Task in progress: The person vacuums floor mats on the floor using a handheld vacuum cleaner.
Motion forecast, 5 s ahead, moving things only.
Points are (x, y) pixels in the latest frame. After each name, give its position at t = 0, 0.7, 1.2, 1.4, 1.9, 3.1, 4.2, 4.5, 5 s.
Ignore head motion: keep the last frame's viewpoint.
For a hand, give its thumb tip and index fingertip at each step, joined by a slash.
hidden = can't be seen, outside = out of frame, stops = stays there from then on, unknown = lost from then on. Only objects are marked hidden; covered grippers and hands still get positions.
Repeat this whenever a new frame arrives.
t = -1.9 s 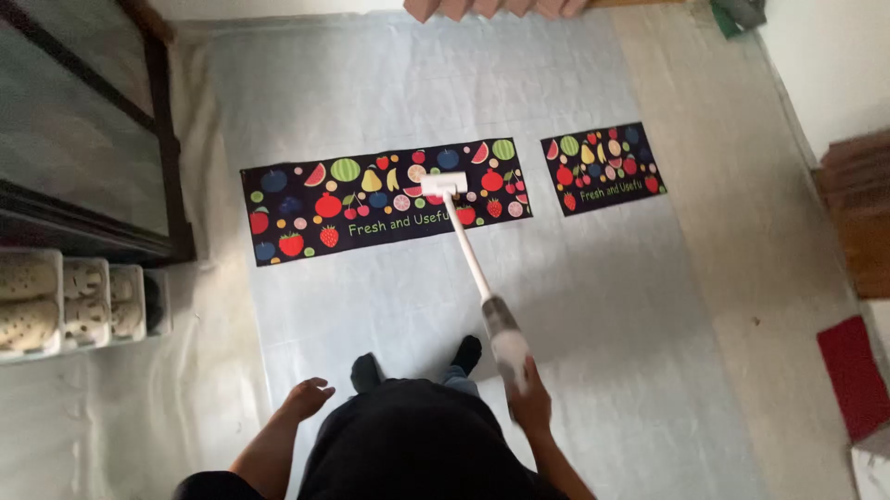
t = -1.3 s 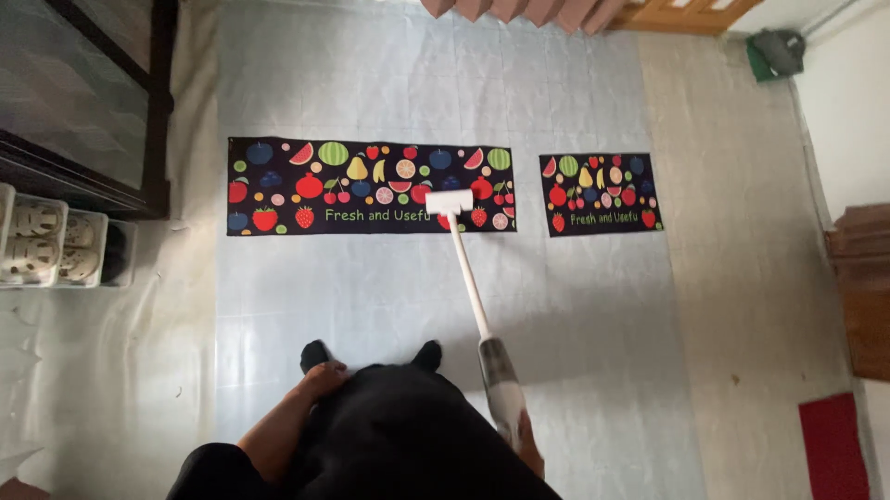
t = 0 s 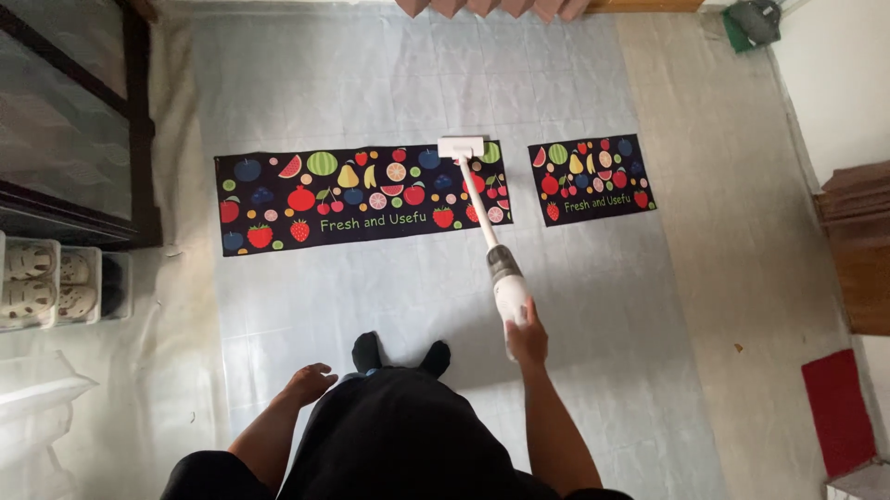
white stick vacuum cleaner: (491, 242) (513, 257) (534, 293) (547, 336) (521, 235) (543, 268) (559, 284) (520, 249) (512, 242)
left hand: (340, 374)/(332, 367) (343, 357)/(333, 350) (410, 367)/(398, 361) (415, 369)/(418, 362) (424, 371)/(410, 363) (462, 391)/(446, 388) (500, 403)/(483, 403) (500, 404)/(483, 404) (505, 408)/(490, 413)
right hand: (510, 322)/(532, 300) (529, 334)/(552, 316) (569, 362)/(586, 336) (586, 397)/(602, 373) (554, 314)/(567, 284) (605, 337)/(607, 304) (633, 342)/(626, 313) (587, 298)/(580, 267) (576, 292)/(569, 259)

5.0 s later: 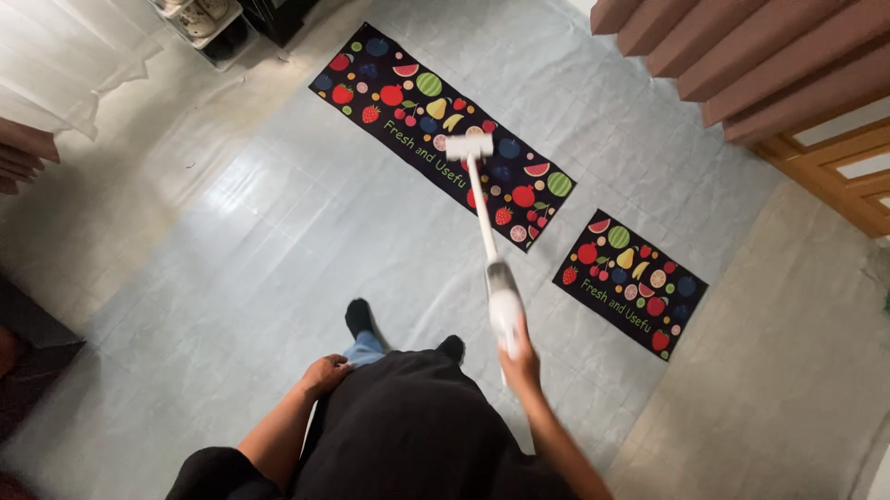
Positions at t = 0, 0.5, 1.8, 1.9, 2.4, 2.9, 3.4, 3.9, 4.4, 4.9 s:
white stick vacuum cleaner: (491, 253) (475, 243) (458, 208) (464, 233) (446, 184) (421, 220) (404, 169) (401, 234) (366, 138) (348, 195)
left hand: (357, 361)/(348, 357) (347, 335)/(342, 325) (359, 325)/(354, 319) (355, 322)/(350, 316) (336, 305)/(330, 298) (269, 298)/(264, 292) (286, 283)/(284, 278) (285, 263)/(283, 257) (246, 230)/(249, 225) (226, 211)/(227, 206)
right hand: (500, 342)/(522, 313) (489, 332)/(511, 302) (478, 292)/(497, 258) (486, 320)/(504, 291) (458, 268)/(480, 235) (427, 310)/(451, 282) (405, 252)/(431, 224) (399, 327)/(426, 305) (355, 222)/(384, 197) (322, 286)/(356, 269)

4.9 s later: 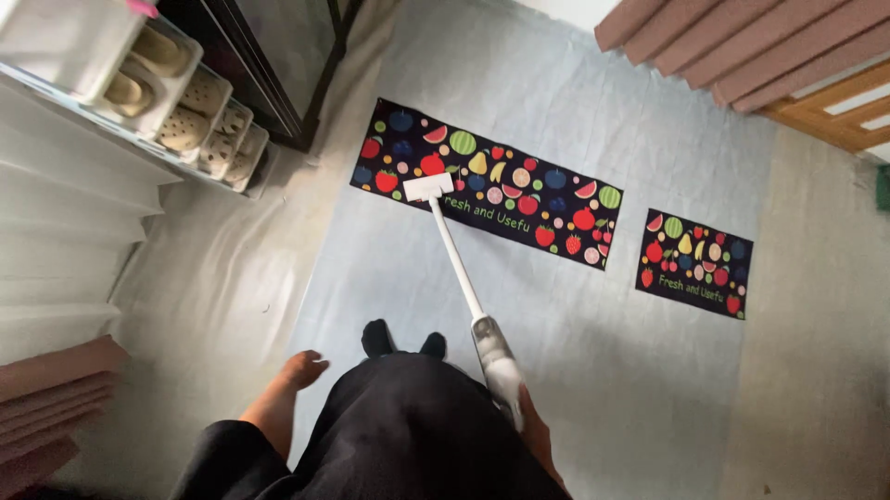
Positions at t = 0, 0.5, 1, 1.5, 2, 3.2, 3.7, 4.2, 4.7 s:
white stick vacuum cleaner: (474, 307) (448, 219) (423, 283) (390, 238) (380, 272) (394, 246) (406, 316) (383, 212) (372, 300)
left hand: (335, 359)/(325, 351) (368, 337)/(359, 325) (306, 332)/(300, 320) (238, 299)/(236, 288) (257, 312)/(256, 302) (278, 325)/(275, 313) (291, 341)/(287, 328) (246, 321)/(243, 311) (232, 299)/(233, 292)
right hand: (503, 408)/(523, 378) (462, 304)/(482, 269) (439, 382)/(462, 351) (375, 332)/(408, 306) (369, 369)/(402, 350) (398, 341)/(423, 313) (414, 420)/(442, 399) (382, 303)/(408, 280) (352, 408)/(384, 395)

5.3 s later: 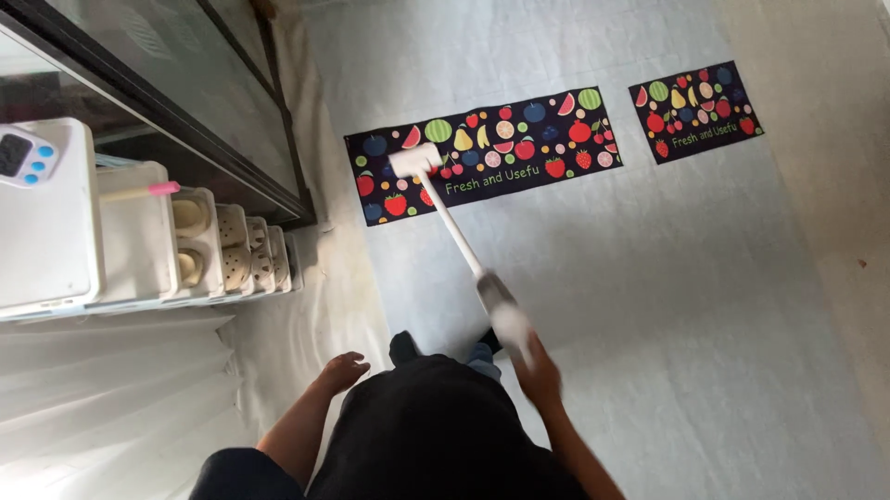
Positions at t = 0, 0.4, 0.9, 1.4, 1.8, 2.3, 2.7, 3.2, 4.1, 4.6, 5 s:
white stick vacuum cleaner: (477, 268) (495, 268) (510, 260) (520, 235) (526, 249) (516, 227) (526, 251) (540, 224) (568, 224) (588, 269) (572, 214)
left hand: (374, 363)/(367, 355) (377, 363)/(367, 357) (424, 365)/(409, 357) (439, 351)/(423, 345) (433, 348)/(422, 341) (412, 348)/(399, 342) (405, 342)/(394, 336) (407, 321)/(398, 316) (485, 302)/(474, 297) (457, 318)/(445, 314) (458, 308)/(446, 304)
right hand: (514, 348)/(531, 327) (534, 355)/(549, 336) (554, 339)/(565, 319) (559, 309)/(571, 286) (565, 328)/(579, 306) (547, 300)/(562, 280) (558, 330)/(573, 314) (568, 301)/(583, 284) (608, 298)/(620, 277) (627, 345)/(639, 329) (602, 289)/(616, 273)

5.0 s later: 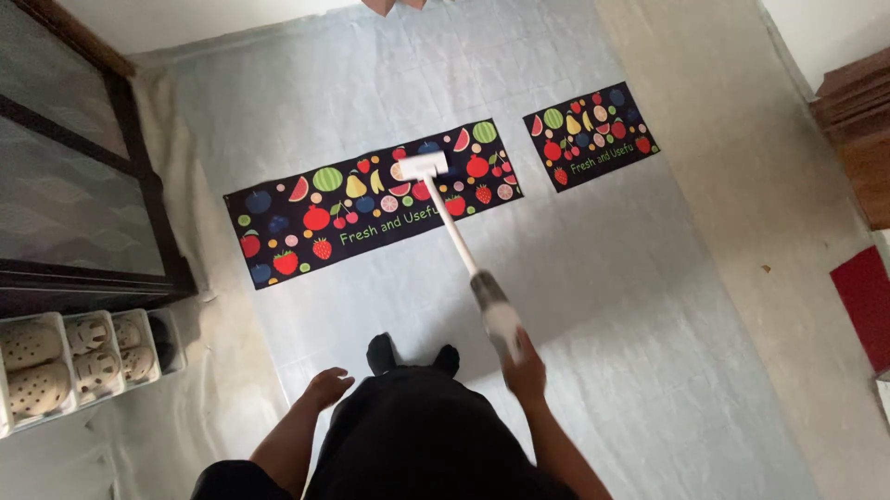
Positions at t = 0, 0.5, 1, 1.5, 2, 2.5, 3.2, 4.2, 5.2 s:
white stick vacuum cleaner: (471, 267) (491, 316) (477, 234) (523, 299) (493, 228) (535, 294) (564, 272) (560, 280) (561, 298)
left hand: (358, 376)/(349, 369) (343, 383)/(334, 376) (361, 352)/(349, 346) (410, 381)/(398, 372) (417, 386)/(403, 379) (411, 433)/(397, 430) (471, 366)/(454, 362) (455, 377)/(438, 372) (417, 384)/(404, 379)
right hand: (504, 347)/(519, 327) (528, 414)/(545, 390) (509, 311)/(525, 293) (568, 397)/(573, 361) (525, 308)/(533, 275) (578, 373)/(587, 352) (613, 346)/(620, 323) (610, 358)/(616, 335) (606, 385)/(622, 369)

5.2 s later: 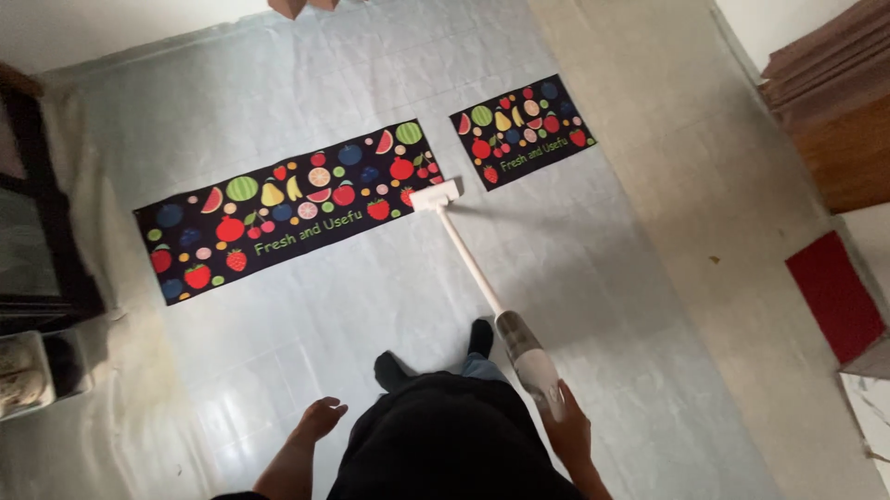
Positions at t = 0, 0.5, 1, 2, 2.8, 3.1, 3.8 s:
white stick vacuum cleaner: (496, 307) (546, 286) (566, 232) (549, 211) (574, 233) (543, 200) (557, 221)
left hand: (352, 400)/(343, 395) (398, 363)/(390, 355) (453, 347)/(440, 343) (445, 337)/(431, 333) (481, 322)/(467, 320) (463, 328)/(450, 325) (439, 310)/(426, 306)
right hand: (539, 397)/(559, 379) (602, 393)/(617, 368) (608, 308)/(620, 283) (593, 284)/(602, 257) (629, 304)/(633, 282) (587, 276)/(595, 248) (600, 300)/(612, 274)

